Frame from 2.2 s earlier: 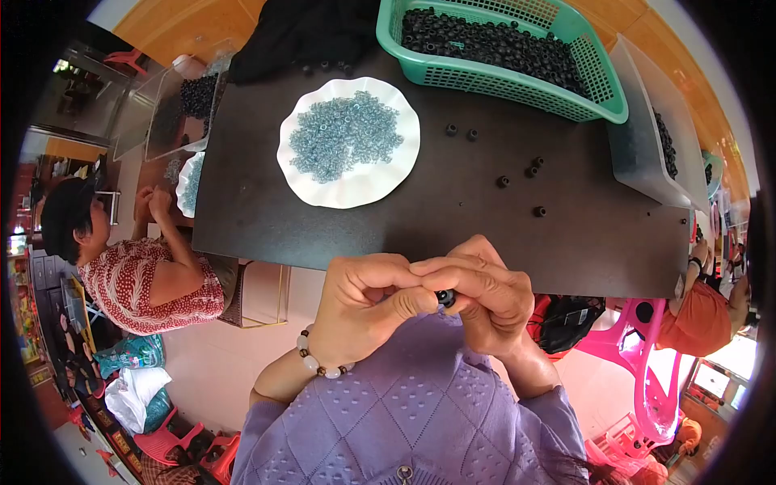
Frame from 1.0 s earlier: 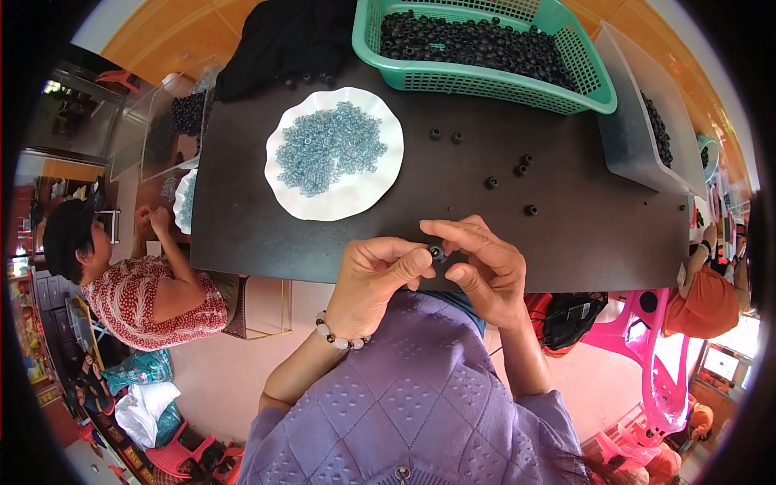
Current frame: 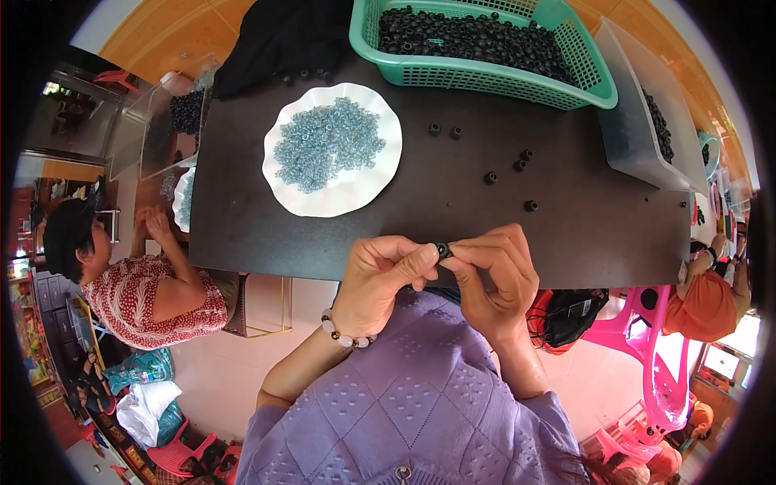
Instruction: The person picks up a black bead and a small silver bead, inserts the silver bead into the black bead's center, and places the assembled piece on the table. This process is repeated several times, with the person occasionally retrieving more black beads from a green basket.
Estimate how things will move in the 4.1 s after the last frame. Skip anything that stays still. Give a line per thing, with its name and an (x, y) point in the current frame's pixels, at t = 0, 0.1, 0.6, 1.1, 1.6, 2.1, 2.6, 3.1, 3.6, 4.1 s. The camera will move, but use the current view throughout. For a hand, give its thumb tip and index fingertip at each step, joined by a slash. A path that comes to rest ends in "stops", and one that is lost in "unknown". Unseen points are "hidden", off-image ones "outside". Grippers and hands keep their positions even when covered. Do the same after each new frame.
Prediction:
black bead: (443, 251) (442, 251) (442, 243) (464, 228) (520, 200) hidden hidden hidden hidden hidden
left hand: (426, 252)/(432, 259) (425, 251)/(431, 261) (426, 242)/(433, 254) (424, 237)/(441, 236) (393, 223)/(406, 224) (382, 226)/(396, 232) (386, 225)/(400, 225) (390, 232)/(403, 235) stops
right hand: (449, 256)/(461, 253) (449, 256)/(459, 252) (444, 261)/(461, 235) (462, 237)/(467, 221) (518, 208)/(524, 194) (690, 144)/(694, 136) (605, 100)/(604, 90) (538, 42)/(539, 42) (494, 41)/(481, 32) (484, 50)/(481, 35)

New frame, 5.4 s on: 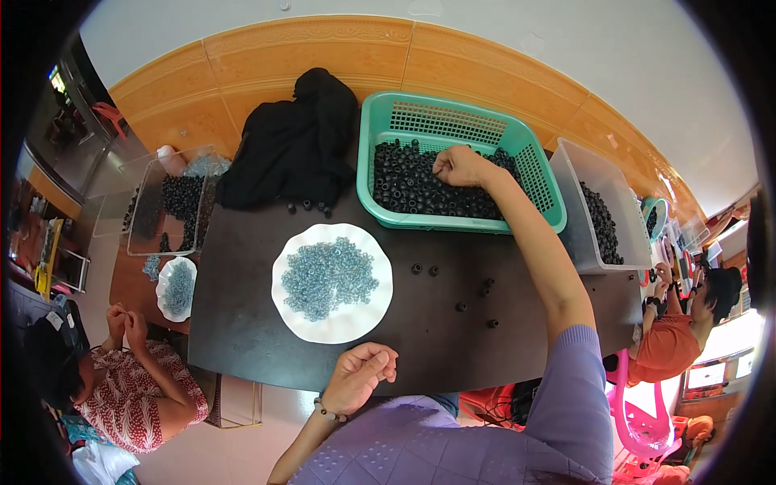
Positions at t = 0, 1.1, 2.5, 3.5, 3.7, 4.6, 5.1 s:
black bead: hidden hidden (429, 310) (429, 310) (429, 310) (418, 359) (411, 366)
left hand: (382, 356)/(392, 357) (382, 356)/(391, 356) (382, 352)/(391, 355) (379, 355)/(390, 353) (380, 355)/(391, 352) (393, 354)/(407, 352) (399, 365)/(412, 357)
right hand: (440, 177)/(439, 174) (438, 179)/(435, 178) (431, 318)/(423, 292) (434, 292)/(428, 280) (434, 291)/(430, 279) (422, 361)/(424, 350) (413, 371)/(414, 360)

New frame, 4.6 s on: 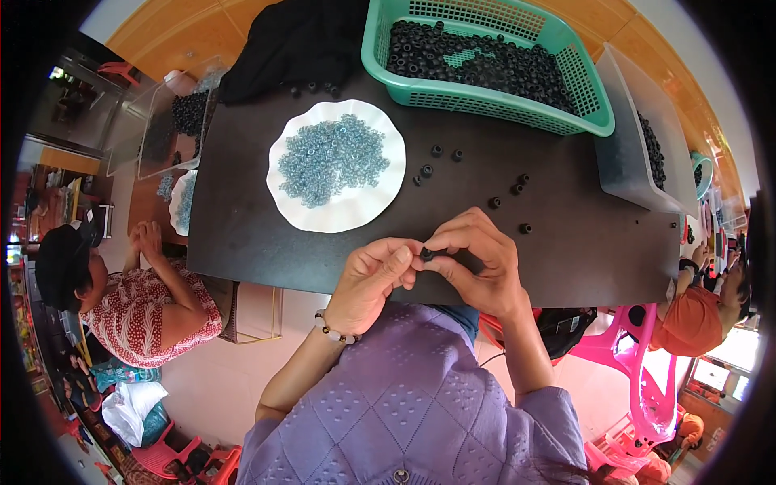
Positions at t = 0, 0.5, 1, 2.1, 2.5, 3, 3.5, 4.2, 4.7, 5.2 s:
black bead: (427, 255) (419, 264) (412, 262) (365, 250) (352, 243) (367, 237) (370, 245) (380, 261) (381, 256) (376, 251)
small silver bead: hidden hidden hidden hidden (358, 195) (382, 227) (379, 245) (382, 251) (384, 255) (379, 251)
left hand: (400, 248)/(418, 249) (405, 262)/(424, 255) (402, 262)/(418, 255) (359, 256)/(375, 242) (344, 247)/(364, 239) (356, 242)/(374, 229) (356, 249)/(377, 235) (377, 266)/(389, 246) (369, 259)/(390, 249) (365, 253)/(386, 247)
right hand: (435, 260)/(437, 245) (423, 273)/(424, 257) (419, 270)/(421, 255) (368, 182)/(368, 181) (373, 193)/(365, 188) (392, 227)/(386, 220) (392, 248)/(389, 239) (393, 265)/(393, 246) (420, 243)/(420, 225) (441, 183)/(429, 167)

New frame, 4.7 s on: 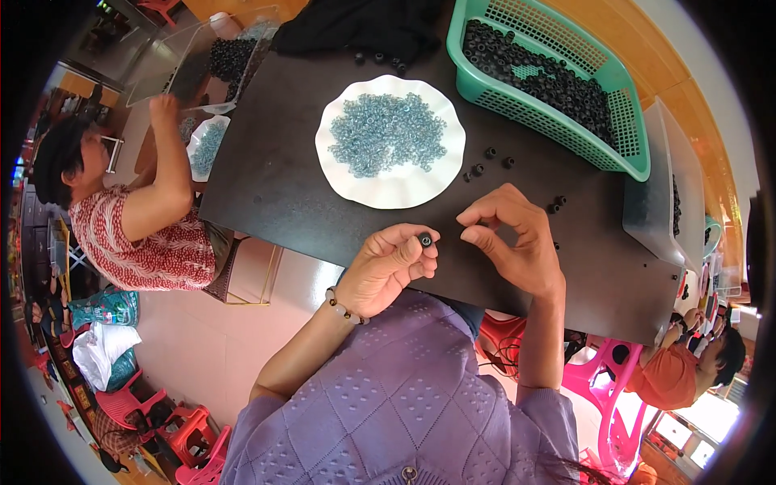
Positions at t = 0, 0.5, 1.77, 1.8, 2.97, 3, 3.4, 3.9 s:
black bead: (426, 240) (421, 234) (447, 241) (448, 242) (467, 262) stops
small silver bead: (426, 240) (422, 235) (448, 241) (449, 242) hidden hidden hidden hidden
small black bead cap: (467, 177) (467, 177) (490, 246) (491, 247) (486, 269) (486, 269) (479, 268) (472, 268)
left hand: (411, 240)/(431, 236) (408, 233)/(428, 232) (433, 239)/(452, 238) (434, 239)/(453, 238) (453, 260)/(466, 254) (453, 261)/(466, 254) (451, 264)/(466, 255) (451, 267)/(463, 257)
right hand: (466, 235)/(470, 218) (490, 184)/(484, 165) (498, 244)/(491, 235) (497, 246)/(491, 236) (490, 276)/(501, 265) (491, 276)/(501, 266) (487, 277)/(495, 268) (490, 283)/(498, 274)

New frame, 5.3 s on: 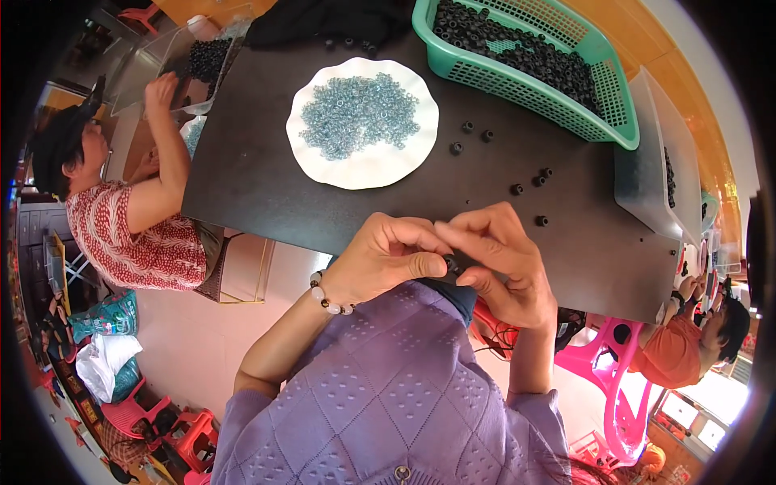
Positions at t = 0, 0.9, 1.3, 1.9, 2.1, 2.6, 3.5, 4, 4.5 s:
black bead: (450, 263) (456, 279) (457, 286) (463, 306) (467, 299) (461, 286) (466, 250) (469, 259) (473, 261)
left hand: (445, 265)/(453, 256) (443, 278)/(451, 280) (445, 287)/(454, 285) (454, 313)/(458, 302) (455, 305)/(457, 298) (454, 294)/(454, 286) (455, 252)/(465, 254) (457, 262)/(463, 266) (462, 269)/(471, 266)
right hand: (453, 278)/(451, 237) (465, 293)/(439, 263) (465, 300)/(440, 273) (462, 319)/(443, 289) (468, 313)/(447, 283) (463, 299)/(446, 273) (489, 266)/(471, 220) (485, 274)/(459, 241) (482, 270)/(463, 251)

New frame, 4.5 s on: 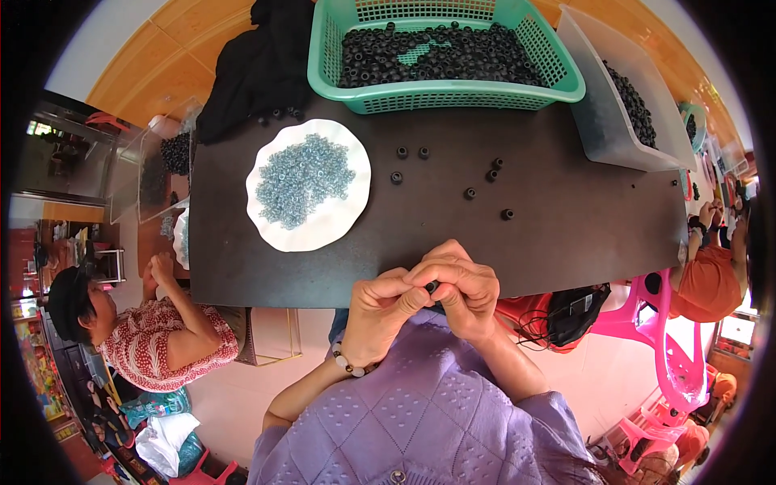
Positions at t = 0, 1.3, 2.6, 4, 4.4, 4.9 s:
black bead: (432, 286) (443, 274) hidden hidden hidden hidden
black bead: (396, 178) (396, 178) (396, 178) (411, 254) stops
left hand: (426, 296)/(435, 290) (420, 278)/(433, 269) (377, 260)/(391, 258) (399, 266)/(400, 256) (392, 265)/(393, 256) (398, 264)/(400, 250)
right hand: (435, 296)/(418, 280) (443, 285)/(444, 259) (454, 163)/(451, 147) (424, 260)/(410, 240) (426, 256)/(412, 240) (430, 254)/(411, 233)

